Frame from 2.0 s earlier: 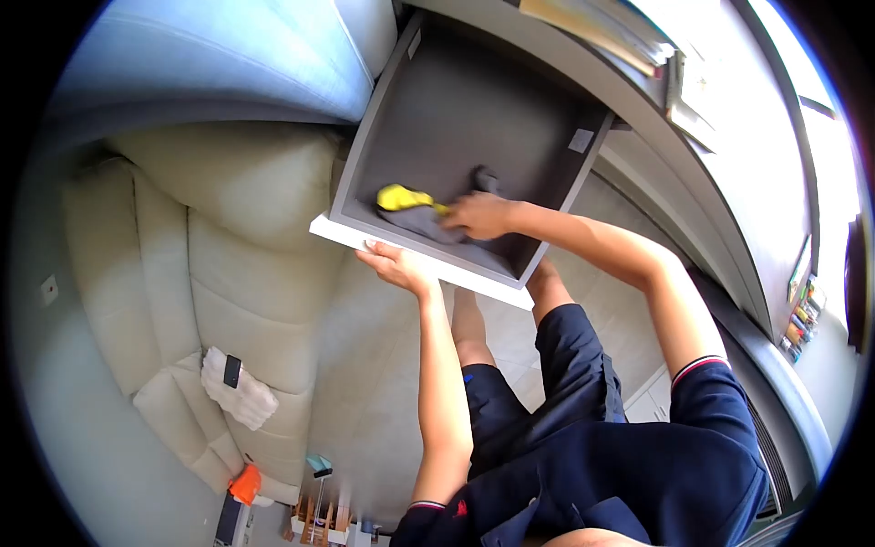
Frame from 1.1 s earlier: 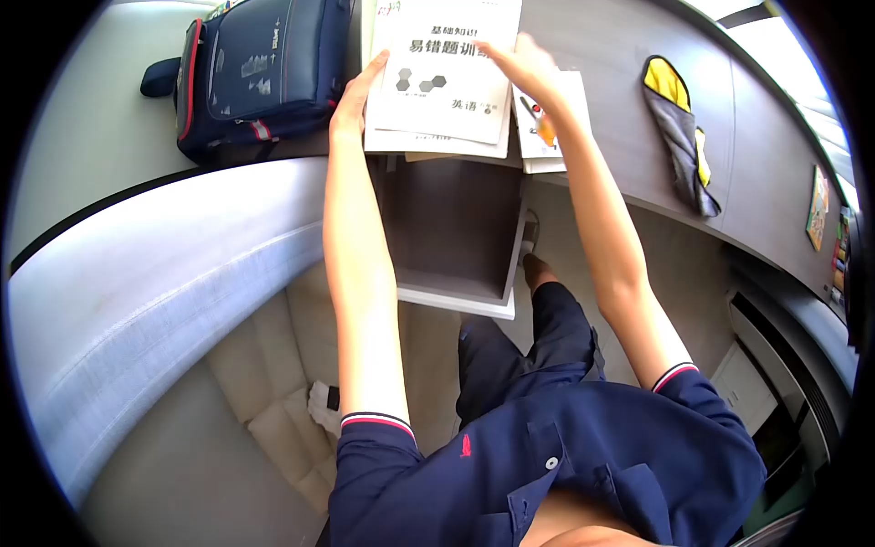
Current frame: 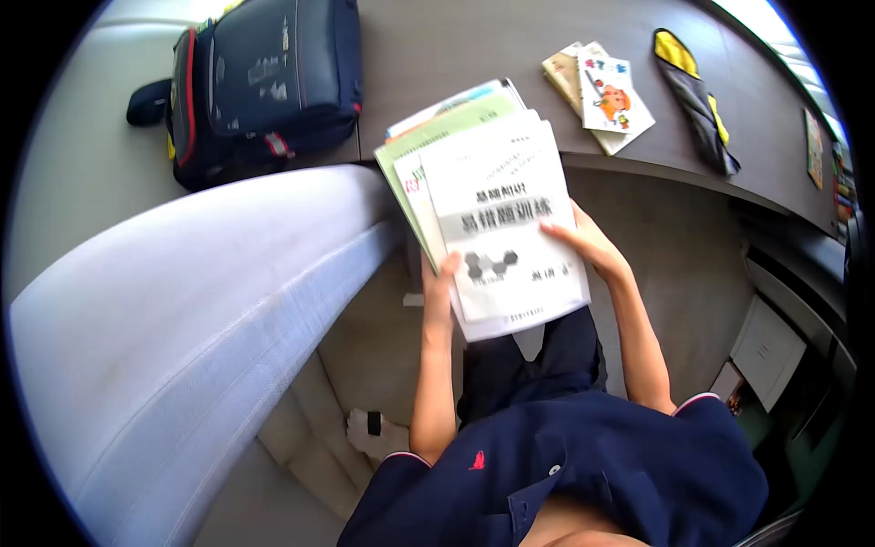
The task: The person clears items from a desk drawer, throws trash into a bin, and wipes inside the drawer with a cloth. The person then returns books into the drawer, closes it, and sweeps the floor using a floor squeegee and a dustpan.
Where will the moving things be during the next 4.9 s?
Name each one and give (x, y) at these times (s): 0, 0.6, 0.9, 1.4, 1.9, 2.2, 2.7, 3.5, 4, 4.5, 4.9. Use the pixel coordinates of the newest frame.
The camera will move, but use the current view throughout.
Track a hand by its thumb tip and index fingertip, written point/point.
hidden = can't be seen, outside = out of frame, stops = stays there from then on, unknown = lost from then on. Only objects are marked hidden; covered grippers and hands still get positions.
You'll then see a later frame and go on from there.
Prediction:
stack of large white workbooks: (489, 216) (495, 270) (474, 224) (459, 222) (462, 215) (455, 213) (455, 215) (461, 205) stops
left hand: (459, 262)/(450, 237) (460, 278)/(453, 265) (455, 256)/(436, 244) (466, 266)/(423, 260) (441, 251)/(429, 253) (467, 246)/(473, 262) (425, 245)/(431, 238) (461, 210)/(428, 195) (454, 176)/(428, 157) (442, 214)/(420, 201) (452, 211)/(424, 199)
right hand: (543, 232)/(549, 209) (521, 266)/(527, 257) (494, 222)/(505, 214) (487, 216)/(511, 206) (492, 214)/(509, 206) (498, 198)/(506, 192) (514, 254)/(520, 241) (481, 208)/(502, 185) (488, 241)/(509, 219) (483, 210)/(516, 189) (470, 169)/(495, 148)

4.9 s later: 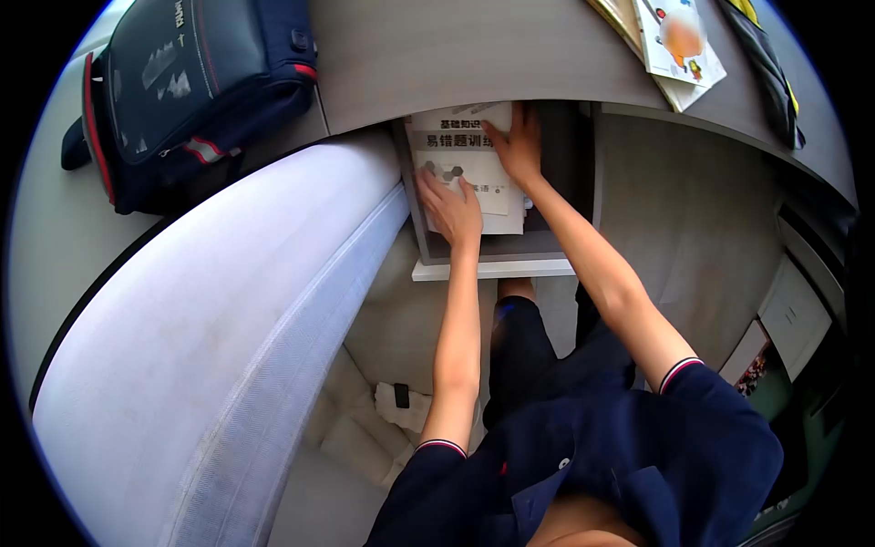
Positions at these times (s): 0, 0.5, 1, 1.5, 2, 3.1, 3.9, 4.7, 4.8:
gray desk drawer with white front: (499, 191) (499, 191) (499, 191) (499, 191) (499, 191) (499, 191) (499, 191) (497, 142) (489, 132)
stack of small books with cartoon cover: (673, 41) (673, 41) (626, 139) (571, 147) (549, 127) (548, 125) (548, 136) hidden hidden
left hand: (464, 177)/(426, 165) (482, 160)/(444, 151) (613, 160)/(606, 139) (553, 242)/(540, 233) (540, 254)/(532, 243) (541, 257)/(535, 246) (464, 236)/(461, 221) (448, 165)/(472, 142) (434, 156)/(459, 131)
right hand: (482, 121)/(512, 92) (690, 28)/(730, 33) (626, 146)/(655, 127) (568, 148)/(587, 138) (548, 136)/(580, 117) (538, 146)/(569, 124) (512, 172)/(536, 146) (564, 168)/(560, 153) (566, 152)/(557, 132)

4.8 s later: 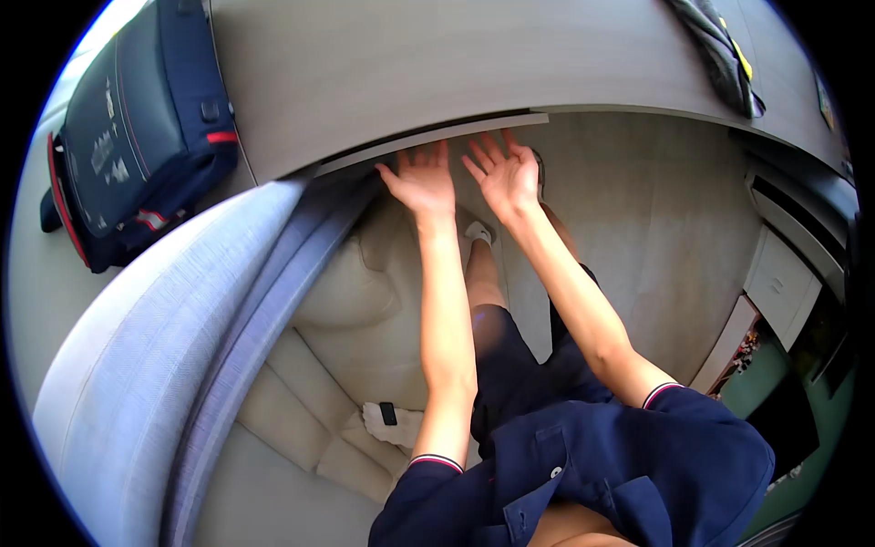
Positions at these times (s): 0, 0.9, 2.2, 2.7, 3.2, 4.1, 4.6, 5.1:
gray and yellow cloth: (722, 52) (722, 52) (722, 52) (718, 10) (815, 178) (745, 420) (702, 434) (665, 449)
gray desk drawer with white front: (431, 134) (441, 119) hidden hidden hidden hidden hidden hidden
blue-gray curtain: (178, 349) (145, 429) (149, 334) stops
left hand: (374, 165)/(402, 137) (240, 280)/(239, 279) outside (707, 244)/(721, 229) (782, 227)/(770, 203) (746, 441)/(741, 431) (706, 441)/(708, 434) (668, 453)/(667, 445)
right hand: (511, 143)/(502, 125) (490, 116)/(484, 115) (741, 214)/(734, 199) (741, 63)/(759, 45) (820, 206)/(827, 207) (738, 445)/(734, 427) (703, 449)/(699, 445) (670, 457)/(666, 459)

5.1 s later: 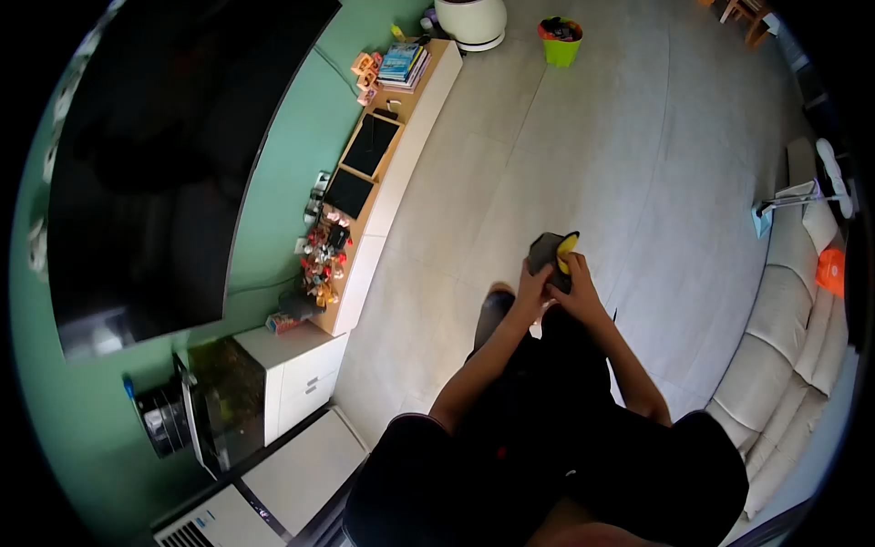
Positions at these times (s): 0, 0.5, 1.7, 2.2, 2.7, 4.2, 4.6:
gray and yellow cloth: (552, 257) (479, 81) hidden hidden hidden hidden hidden
long-handled floor squeegee: (790, 202) (790, 202) (790, 202) (790, 202) hidden (788, 159) (791, 223)
teal long-handled dustpan: (760, 220) (760, 220) (760, 220) (760, 220) hidden (723, 145) (714, 123)
left hand: (550, 266)/(540, 255) (462, 72)/(458, 71) (633, 55)/(628, 60) unknown
right hand: (551, 285)/(560, 253) (543, 85)/(545, 87) (691, 136)/(685, 136) (807, 180)/(801, 180) unknown

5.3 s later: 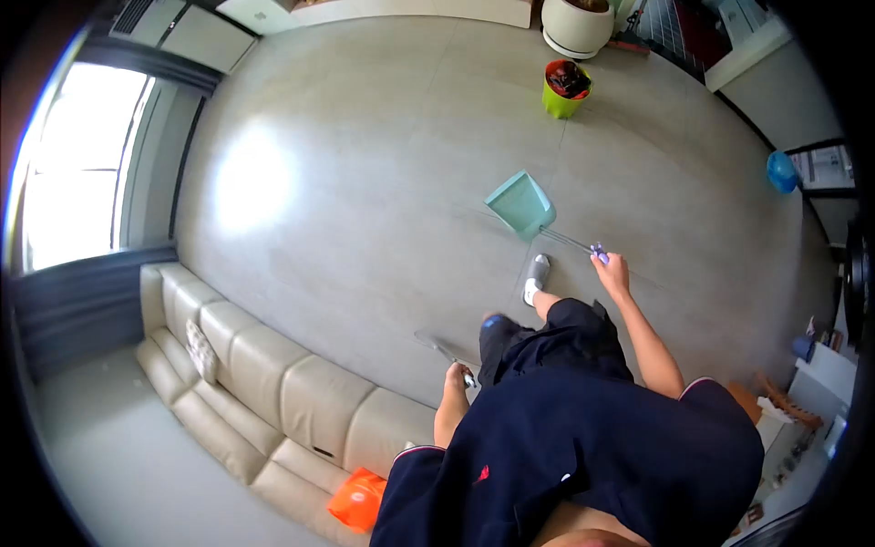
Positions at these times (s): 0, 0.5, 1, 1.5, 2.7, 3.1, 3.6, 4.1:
long-handled floor squeegee: (444, 353) (355, 247) (387, 61) (470, 46) (419, 35) (489, 64) (383, 54) (464, 58)
teal long-handled dustpan: (521, 206) (522, 123) (532, 91) (509, 74) (498, 73) (498, 73) (496, 72) (494, 85)
left hand: (464, 362)/(463, 364) (369, 227)/(371, 227) (395, 60)/(393, 62) (458, 33)/(455, 35) (411, 18)/(409, 20) (459, 38)/(455, 43) (364, 47)/(364, 43) (418, 34)/(418, 33)
right hand: (593, 253)/(604, 263) (559, 97)/(570, 105) (540, 48)/(546, 56) (503, 14)/(507, 19) (510, 12)/(516, 14) (506, 11)/(512, 12) (503, 17)/(511, 18) (478, 23)/(485, 26)

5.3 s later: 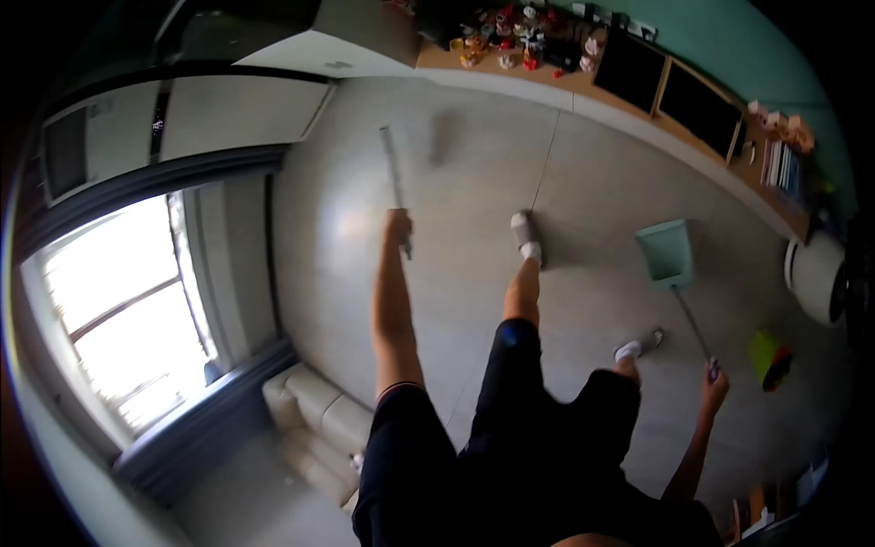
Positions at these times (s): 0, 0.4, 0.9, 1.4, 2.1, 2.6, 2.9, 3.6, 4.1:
long-handled floor squeegee: (394, 178) (386, 127) (511, 174) (574, 273) (384, 250) (305, 338) (322, 351) (291, 369) (240, 328)
teal long-handled dustpan: (666, 253) (582, 204) (596, 237) (617, 279) (526, 280) (293, 225) (240, 232) (236, 290) (234, 285)
left hand: (413, 208)/(411, 214) (406, 150)/(409, 157) (507, 228)/(501, 233) (518, 326)/(512, 315) (403, 317)/(406, 314) (320, 340)/(320, 341) (325, 346)/(323, 347) (290, 356)/(288, 355) (246, 324)/(249, 324)
right hand: (708, 366)/(712, 375) (655, 326)/(662, 339) (614, 333)/(620, 343) (615, 329)/(619, 333) (575, 324)/(591, 330) (306, 218)/(317, 212) (242, 212)/(246, 204) (213, 272)/(214, 266) (210, 290)/(211, 285)

